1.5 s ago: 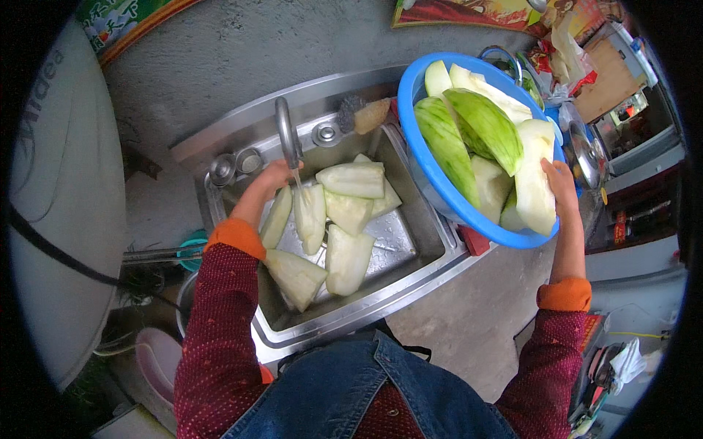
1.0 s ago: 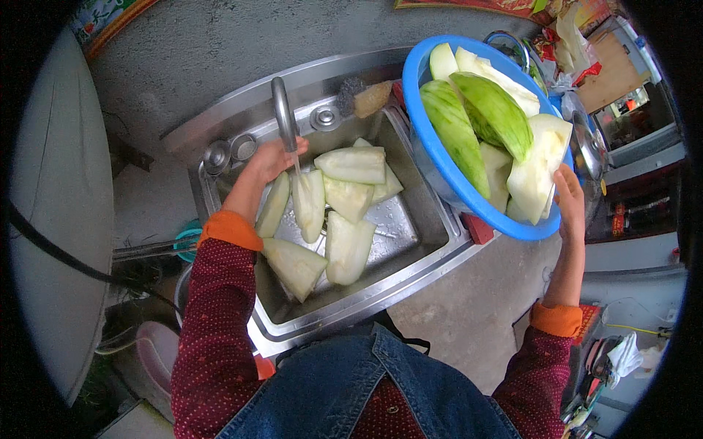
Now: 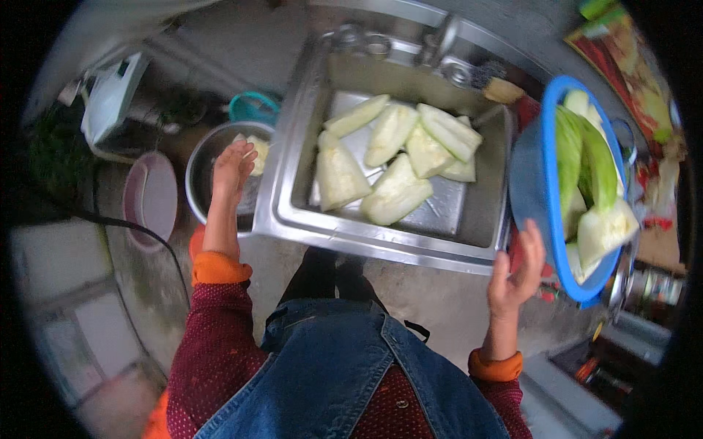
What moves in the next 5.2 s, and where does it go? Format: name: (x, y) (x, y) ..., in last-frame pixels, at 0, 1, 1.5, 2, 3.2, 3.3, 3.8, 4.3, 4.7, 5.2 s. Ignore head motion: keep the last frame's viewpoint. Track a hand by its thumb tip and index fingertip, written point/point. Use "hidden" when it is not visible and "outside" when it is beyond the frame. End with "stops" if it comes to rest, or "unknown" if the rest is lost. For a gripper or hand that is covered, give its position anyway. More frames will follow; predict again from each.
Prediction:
large bunch of pale melon pith scraps: (257, 155) (257, 155) (257, 155) (260, 161) (287, 206) (287, 206) (272, 204) (222, 176) (215, 109) (417, 144)
left hand: (240, 148)/(245, 143) (199, 212)/(202, 208) (226, 187)/(217, 173) (246, 165)/(244, 150) (270, 202)/(272, 207) (269, 200)/(273, 205) (256, 200)/(265, 200) (211, 177)/(218, 173) (198, 109)/(212, 102) (403, 125)/(414, 131)
right hand: (506, 253)/(526, 232) (206, 213)/(207, 195) (248, 168)/(250, 148) (253, 158)/(253, 143) (272, 197)/(283, 190) (271, 197)/(282, 190) (260, 194)/(271, 189) (212, 172)/(223, 161) (204, 110)/(224, 96) (416, 139)/(436, 139)

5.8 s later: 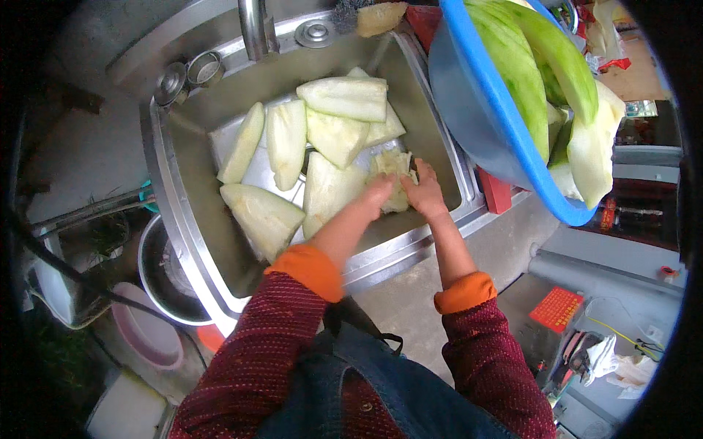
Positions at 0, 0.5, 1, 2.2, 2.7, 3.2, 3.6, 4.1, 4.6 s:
small handful of pale melon pith scraps: (224, 240) (224, 240) (224, 240) (235, 245) (241, 246) (246, 248) (241, 255) (240, 259) (225, 272)
left hand: (390, 170)/(397, 174) (168, 204)/(190, 186) (153, 293)/(156, 286) (230, 260)/(228, 257) (243, 260)/(241, 258) (241, 262)/(238, 259) (236, 269)/(233, 265) (237, 266)/(232, 261) (230, 280)/(221, 273)
right hand: (403, 177)/(419, 161) (299, 210)/(302, 186) (169, 292)/(167, 278) (227, 235)/(228, 227) (235, 246)/(233, 237) (238, 247)/(239, 240) (235, 253)/(237, 249) (229, 262)/(235, 260) (219, 273)/(224, 275)

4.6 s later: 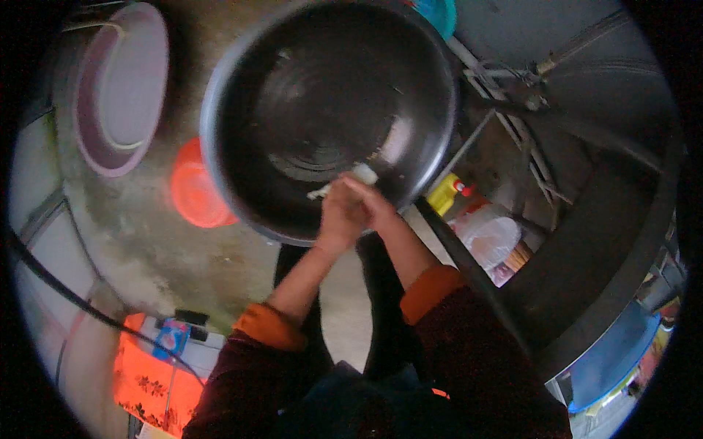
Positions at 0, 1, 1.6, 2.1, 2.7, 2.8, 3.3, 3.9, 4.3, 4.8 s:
large stainless steel basin: (330, 121) (314, 110) (304, 119) (252, 199) (272, 293) (314, 326) (556, 322) (566, 314) (569, 323) (564, 347)
small handful of pale melon pith scraps: (351, 181) (575, 395) (555, 327) (555, 327) hidden hidden hidden hidden hidden hidden
metal faucet handle: (663, 253) (663, 253) (663, 253) (663, 253) (663, 253) (663, 253) (663, 253) (660, 274) (665, 278) (665, 278)
left hand: (360, 207)/(349, 179) (228, 164)/(222, 162) (210, 179)/(210, 178) (160, 348)/(155, 328) outside outside outside outside unknown
right hand: (348, 178)/(342, 179) (576, 398)/(584, 373) (553, 307)/(567, 306) (580, 305)/(587, 295) (577, 367)/(590, 347) (582, 367)/(595, 348) (644, 283)/(653, 270) (652, 275)/(658, 253) (606, 308)/(603, 297) (593, 350)/(592, 344)

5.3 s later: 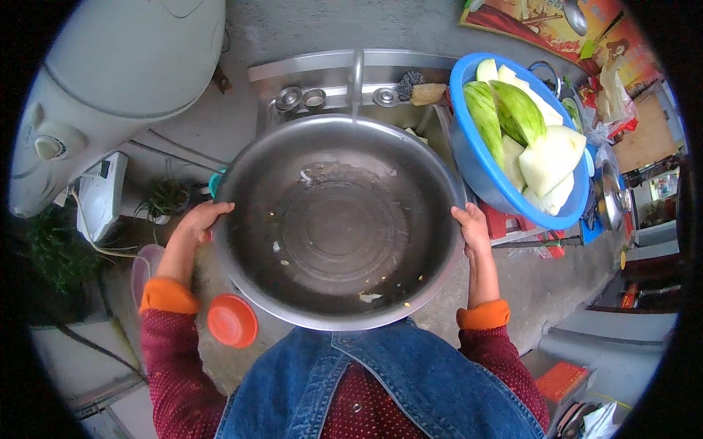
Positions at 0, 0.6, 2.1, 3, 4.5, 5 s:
large stainless steel basin: (338, 223) (354, 226) (357, 228) (349, 233) (354, 225) (356, 218)
left hand: (231, 205)/(231, 211) (257, 192)/(258, 192) (264, 237)/(258, 218) (262, 241)/(257, 227) (257, 233)/(263, 218) (266, 202)/(271, 187)
right hand: (455, 208)/(453, 204) (459, 242)/(460, 237) (469, 263)/(462, 273) (451, 266)/(454, 253) (459, 229)/(458, 215) (452, 248)/(456, 233)

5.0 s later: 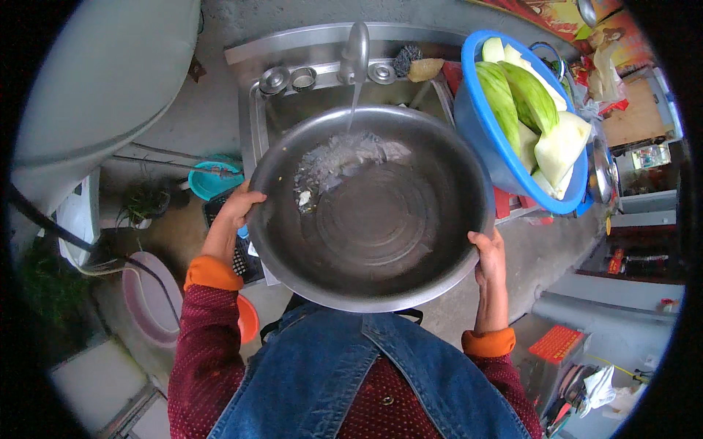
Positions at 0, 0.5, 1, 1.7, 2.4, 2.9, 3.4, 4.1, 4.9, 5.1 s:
large stainless steel basin: (370, 209) (378, 225) (378, 213) (377, 213) (346, 200) (342, 190) (354, 174) (349, 155) (341, 160) (344, 166)
left hand: (264, 197)/(266, 179) (286, 187)/(293, 174) (288, 177)/(292, 180) (282, 176)/(287, 177) (231, 130)/(238, 132) (210, 109)/(218, 108) (209, 92)/(217, 92) (254, 33)/(263, 39) (241, 52)/(244, 51) (229, 91)/(222, 89)
right hand: (472, 234)/(473, 217) (484, 269)/(487, 255) (499, 207)/(499, 217) (499, 212)/(495, 221) (471, 220)/(465, 227) (461, 211)/(457, 214) (445, 193)/(439, 193) (407, 202)/(396, 203) (409, 204)/(397, 205) (417, 198)/(406, 200)

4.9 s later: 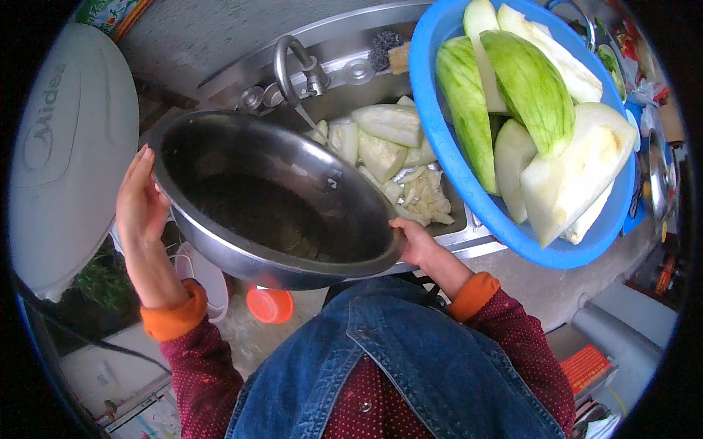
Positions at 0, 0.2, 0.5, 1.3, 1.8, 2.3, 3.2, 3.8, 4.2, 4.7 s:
large stainless steel basin: (275, 200) (278, 204) (298, 209) (306, 202) (306, 204) (306, 198) (309, 218) (299, 242) (290, 229) (273, 261)
left hand: (147, 152)/(156, 141) (149, 185)/(156, 171) (181, 203)/(184, 185) (220, 215)/(216, 193) (224, 220)/(217, 203) (221, 225)/(208, 202) (217, 262)/(213, 234) (216, 285)/(212, 250) (212, 279)/(209, 247) (173, 285)/(173, 253)
right hand: (391, 221)/(380, 221) (398, 216)/(389, 216) (413, 217)/(407, 218) (423, 248)/(430, 223) (359, 271)/(367, 263) (403, 188)/(414, 182) (423, 219)/(422, 212) (418, 264)/(419, 251) (403, 254)/(404, 241) (404, 265)/(403, 251)

